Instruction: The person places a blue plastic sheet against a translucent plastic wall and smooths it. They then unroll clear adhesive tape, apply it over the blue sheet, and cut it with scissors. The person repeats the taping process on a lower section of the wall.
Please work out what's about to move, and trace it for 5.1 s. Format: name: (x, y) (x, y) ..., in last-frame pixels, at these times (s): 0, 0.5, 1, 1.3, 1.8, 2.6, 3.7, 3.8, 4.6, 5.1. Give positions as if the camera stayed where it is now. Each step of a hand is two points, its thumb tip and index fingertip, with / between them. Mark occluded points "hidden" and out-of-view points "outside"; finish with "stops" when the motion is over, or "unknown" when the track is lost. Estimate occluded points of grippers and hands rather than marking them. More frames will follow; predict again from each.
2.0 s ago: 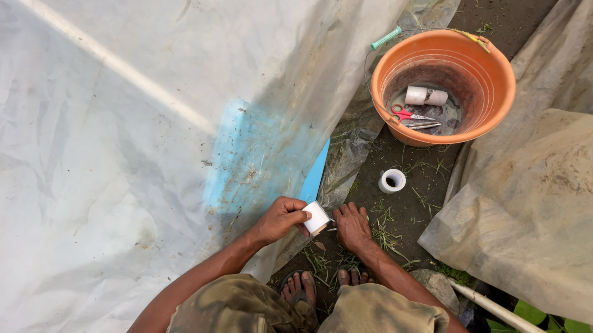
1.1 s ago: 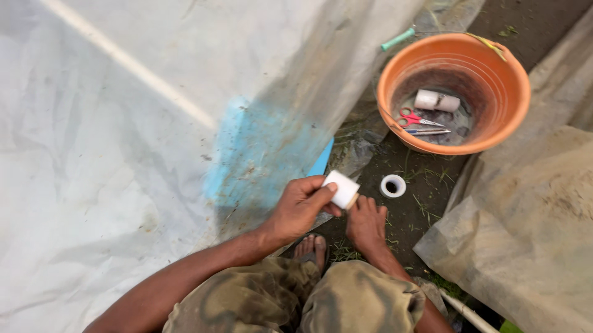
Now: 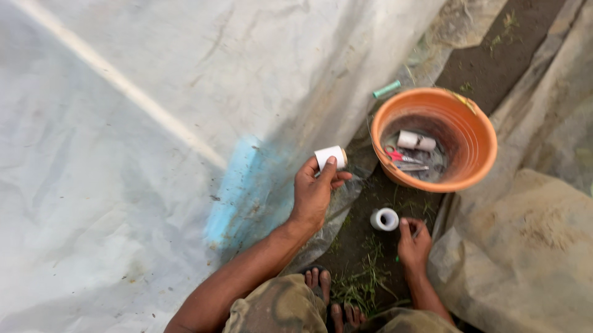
small white tape roll: (331, 158) (344, 160) (344, 153) (353, 136) (330, 113) (231, 74) (254, 77) (252, 75) (222, 91) (191, 105)
wide white tape roll: (385, 219) (386, 218) (398, 213) (394, 200) (371, 183) (259, 159) (267, 160) (264, 158) (249, 180) (226, 190)
green and orange scissors: (410, 244) (415, 228) (431, 245) (425, 243) (419, 248) (533, 154) (405, 75) (405, 73) (403, 95) (357, 163)
orange plastic bucket: (433, 140) (433, 140) (433, 140) (433, 140) (433, 140) (563, 88) (485, 78) stops
large translucent plastic cover: (176, 139) (176, 139) (176, 139) (176, 139) (176, 139) (176, 139) (261, 79) (262, 78) (240, 103) (223, 132)
left hand: (333, 159)/(338, 154) (355, 169)/(353, 161) (350, 157)/(353, 151) (349, 138)/(360, 137) (320, 115)/(334, 115) (213, 74)/(231, 77) (237, 72)/(255, 77) (236, 71)/(253, 76) (198, 91)/(223, 99) (163, 111)/(196, 112)
right hand: (402, 220)/(405, 221) (399, 218)/(405, 219) (420, 223)/(416, 223) (418, 220)/(419, 213) (418, 218)/(409, 204) (570, 126)/(558, 124) (395, 50)/(394, 52) (396, 51)/(394, 50) (400, 64)/(401, 69) (344, 141)/(342, 141)

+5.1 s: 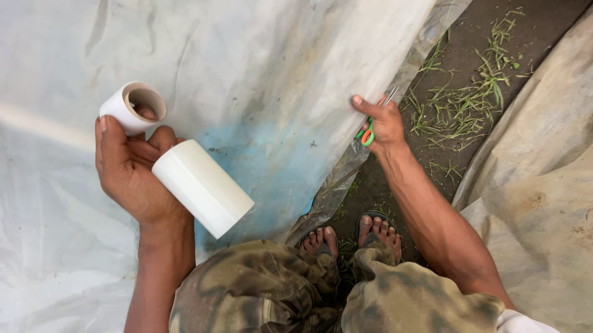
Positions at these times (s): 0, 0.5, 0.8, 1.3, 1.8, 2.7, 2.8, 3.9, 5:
small white tape roll: (132, 108) (111, 125) (113, 126) (116, 128) (138, 115) (107, 125) (100, 117) (152, 102) (152, 140)
wide white tape roll: (203, 188) (191, 196) (190, 198) (193, 199) (208, 186) (207, 193) (201, 185) (206, 160) (213, 215)
green and orange scissors: (372, 123) (361, 167) (378, 162) (340, 199) (344, 179) (343, 187) (349, 186) (440, 202) (430, 156)
blue plastic sheet: (259, 180) (259, 180) (259, 180) (259, 180) (259, 180) (259, 180) (259, 180) (334, 169) (345, 86)
large translucent plastic cover: (199, 116) (191, 118) (207, 116) (125, 70) stops
left hand: (100, 123)/(140, 116) (81, 138)/(119, 128) (86, 143)/(125, 136) (87, 144)/(129, 135) (115, 127)/(142, 117) (84, 136)/(110, 130) (77, 124)/(101, 120) (135, 108)/(153, 106) (137, 150)/(153, 144)
right hand: (356, 98)/(355, 95) (345, 149)/(347, 154) (365, 141)/(363, 136) (325, 183)/(327, 176) (325, 166)/(330, 153) (323, 171)/(321, 161) (330, 170)/(329, 164) (439, 160)/(423, 184) (456, 115)/(427, 122)

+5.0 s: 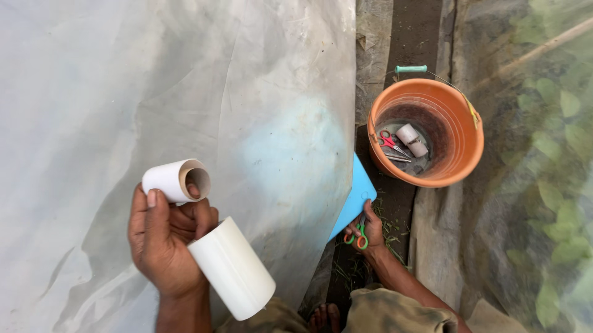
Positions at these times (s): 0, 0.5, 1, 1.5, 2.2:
small white tape roll: (176, 181) (183, 179) (169, 131) (160, 140) (109, 171)
wide white tape roll: (232, 268) (226, 257) (213, 204) (224, 195) (200, 222)
green and orange scissors: (359, 231) (354, 198) (377, 262) (425, 263) (436, 147)
orange plastic bucket: (424, 132) (424, 132) (424, 132) (371, 194) (418, 83)
blue plastic sheet: (309, 168) (326, 121) (269, 171) stops
left hand: (152, 191)/(175, 186) (164, 184)/(186, 181) (150, 133)/(169, 133) (142, 148)/(162, 144) (92, 188)/(121, 179)
right hand: (371, 200)/(353, 205) (368, 172)/(357, 177) (384, 240)/(378, 227) (426, 227)/(413, 242) (451, 108)/(443, 116)

